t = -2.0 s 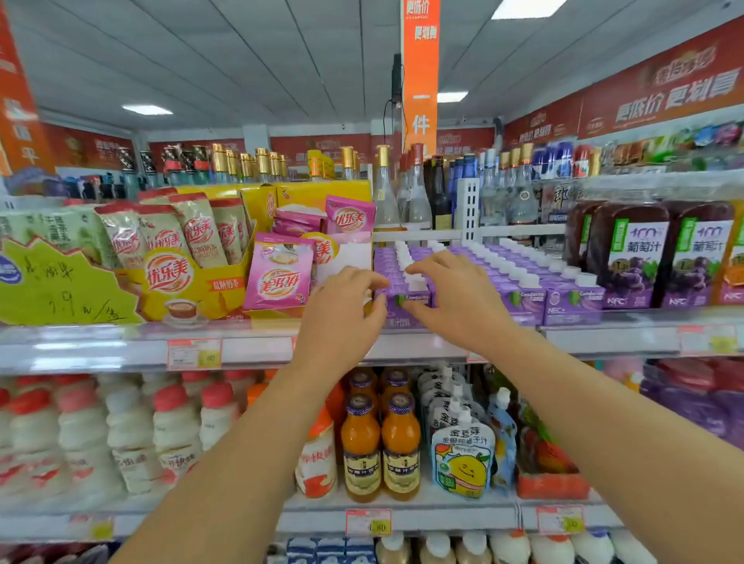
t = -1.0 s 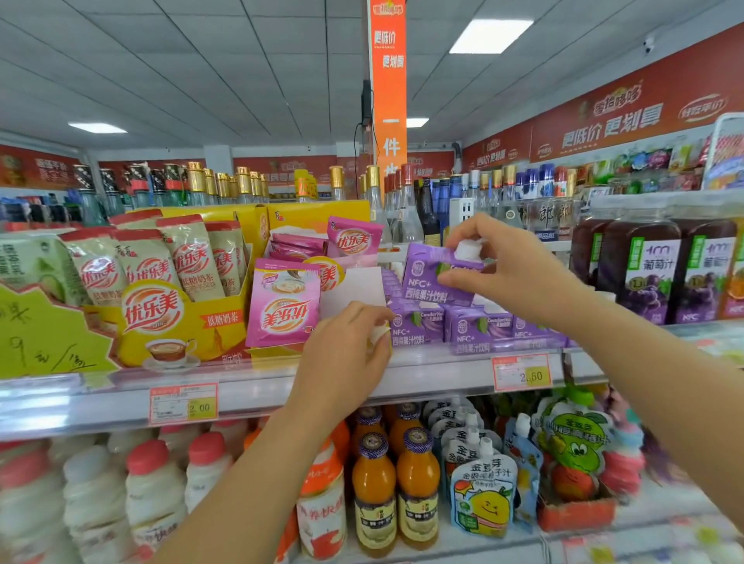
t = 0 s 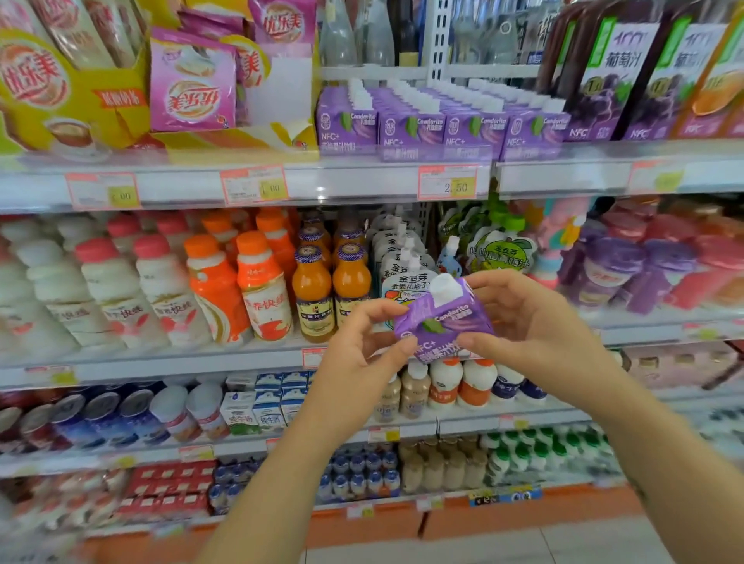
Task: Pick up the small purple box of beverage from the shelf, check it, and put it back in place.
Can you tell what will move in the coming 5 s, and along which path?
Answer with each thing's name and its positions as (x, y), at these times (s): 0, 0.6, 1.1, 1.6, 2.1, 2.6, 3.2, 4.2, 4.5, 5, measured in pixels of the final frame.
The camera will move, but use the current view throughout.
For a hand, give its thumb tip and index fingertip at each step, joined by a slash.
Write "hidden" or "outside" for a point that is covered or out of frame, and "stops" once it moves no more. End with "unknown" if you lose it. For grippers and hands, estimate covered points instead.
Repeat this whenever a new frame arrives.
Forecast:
small purple juice carton with white cap: (443, 322) (453, 333) (455, 303) (446, 308) (447, 305) (448, 303) (409, 184) (346, 133) stops
small purple juice carton with white cap: (348, 128) (348, 128) (348, 128) (348, 128) (348, 128) (348, 128) (348, 128) (348, 128) (344, 112) (345, 77)
left hand: (418, 337)/(412, 313) (456, 348)/(454, 292) (440, 306)/(433, 257) (410, 298)/(412, 275) (415, 304)/(420, 279) (434, 318)/(440, 271) (374, 165)/(381, 149) (280, 107)/(294, 110) stops
right hand: (452, 341)/(453, 285) (452, 354)/(456, 305) (466, 285)/(465, 261) (461, 286)/(446, 282) (458, 304)/(459, 282) (478, 289)/(450, 286) (414, 196)/(402, 149) (338, 109)/(338, 107) (343, 93)/(362, 97) (350, 27)/(362, 44)

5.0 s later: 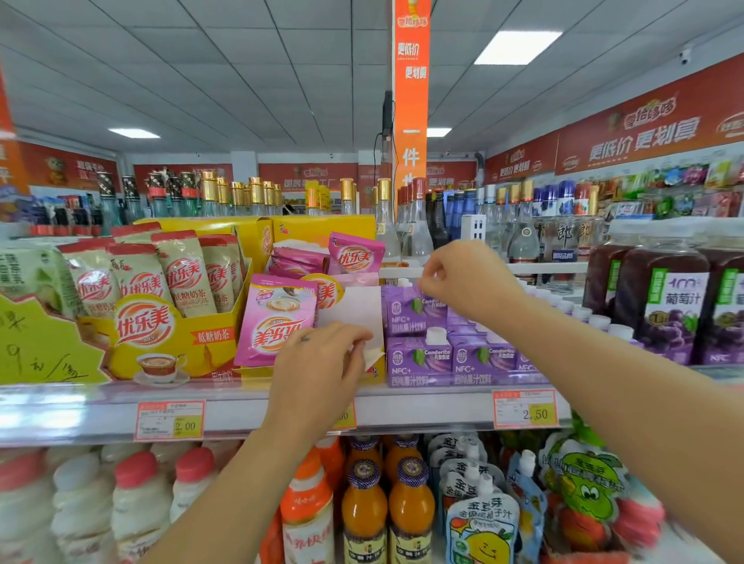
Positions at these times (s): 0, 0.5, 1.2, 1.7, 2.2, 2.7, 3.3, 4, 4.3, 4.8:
small purple juice carton with white cap: (415, 309) (442, 383) (439, 384) (439, 384) outside outside outside (483, 547) (487, 494) (439, 301)
left hand: (360, 345)/(370, 337) (432, 389)/(435, 352) outside outside outside outside/(468, 559) outside/(435, 538) (444, 531)/(437, 483) (473, 507)/(471, 445) (355, 336)/(365, 323)
right hand: (421, 272)/(428, 281) (448, 348)/(453, 342) outside outside outside outside/(475, 514) outside/(484, 533) (515, 545)/(490, 452) (503, 504)/(495, 468) (445, 309)/(432, 277)

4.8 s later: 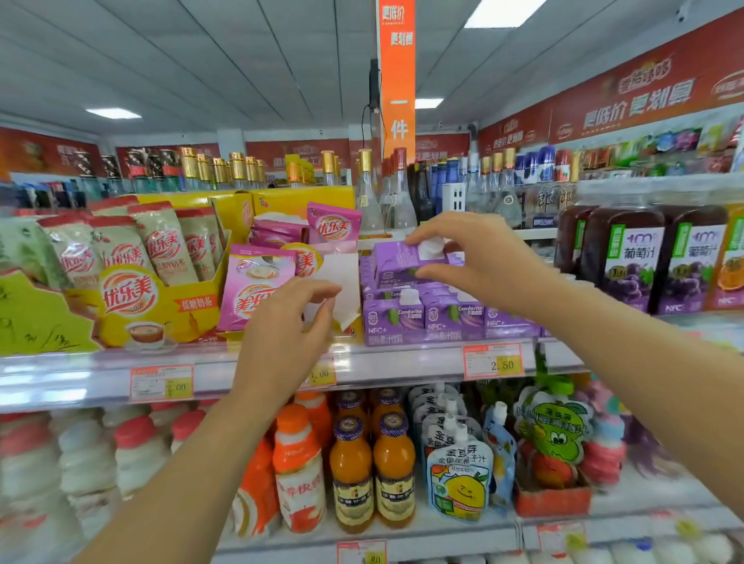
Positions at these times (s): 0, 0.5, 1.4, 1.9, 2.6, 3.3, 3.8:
small purple juice carton with white cap: (409, 263) (389, 281) (388, 297) (388, 297) (388, 297) hidden hidden
small purple juice carton with white cap: hidden hidden (388, 288) (389, 254) (513, 432) outside outside
left hand: (329, 298)/(339, 286) (317, 301)/(327, 293) (318, 301)/(325, 295) (321, 300)/(330, 292) (490, 438)/(484, 399) outside outside
right hand: (413, 269)/(400, 239) (386, 278)/(379, 261) (388, 280)/(409, 280) (396, 216)/(407, 226) (513, 413)/(500, 365) outside outside

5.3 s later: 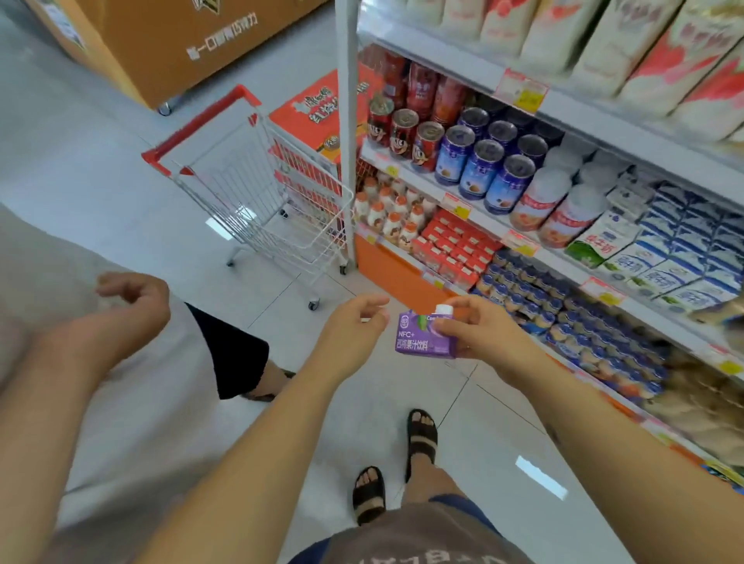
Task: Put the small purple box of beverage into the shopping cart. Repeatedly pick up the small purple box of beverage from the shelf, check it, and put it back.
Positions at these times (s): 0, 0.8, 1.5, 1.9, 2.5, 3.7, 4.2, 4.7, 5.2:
small purple juice carton with white cap: (424, 334) (366, 165) (262, 136) (271, 179) (281, 199) (300, 100) hidden hidden hidden
left hand: (386, 310)/(389, 298) (321, 164)/(323, 163) (214, 146)/(220, 144) (217, 186)/(215, 174) (230, 198)/(223, 181) (423, 117)/(435, 110) outside outside unknown
right hand: (430, 321)/(437, 306) (368, 161)/(366, 150) (269, 145)/(274, 136) (282, 188)/(279, 181) (292, 207)/(291, 205) (431, 124)/(434, 126) outside outside unknown

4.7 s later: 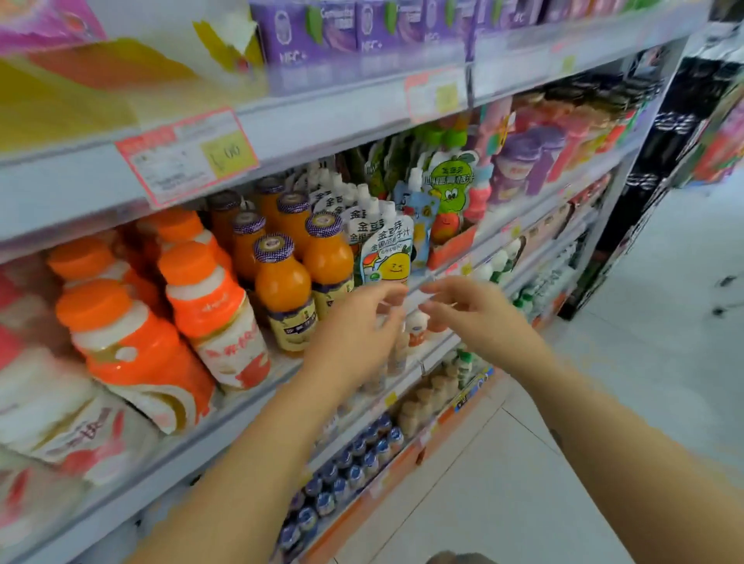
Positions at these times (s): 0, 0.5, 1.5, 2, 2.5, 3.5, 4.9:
small purple juice carton with white cap: hidden outside (236, 8) outside outside (487, 227) (469, 221)
left hand: (402, 303)/(413, 283) (485, 64)/(490, 46) outside outside outside (460, 233)/(458, 228) (467, 233)/(440, 210)
right hand: (422, 298)/(415, 286) (483, 38)/(484, 27) (256, 5)/outside outside outside (504, 196)/(478, 210) (487, 216)/(448, 210)

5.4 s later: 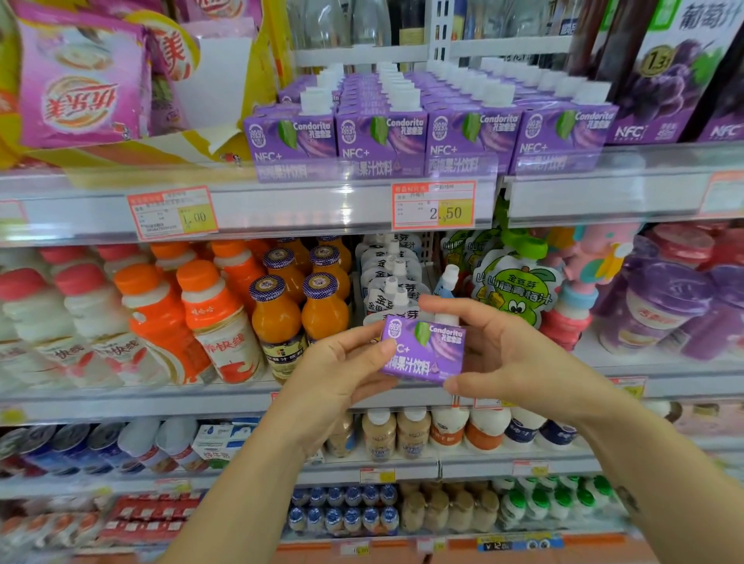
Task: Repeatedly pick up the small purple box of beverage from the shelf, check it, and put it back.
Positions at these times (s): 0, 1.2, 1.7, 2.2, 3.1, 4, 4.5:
small purple juice carton with white cap: (423, 349) (351, 56) outside (291, 45) (293, 95) stops
small purple juice carton with white cap: (305, 87) (305, 87) (305, 87) (304, 86) (304, 85) outside (352, 135)
left hand: (395, 350)/(402, 324) (329, 85)/(330, 22) outside (236, 88)/(256, 70) (226, 87)/(253, 80) (238, 10)/outside (337, 154)/(312, 53)
right hand: (436, 381)/(414, 310) (380, 121)/(377, 23) outside (303, 39)/(292, 27) (305, 56)/(305, 54) outside (366, 98)/(354, 39)

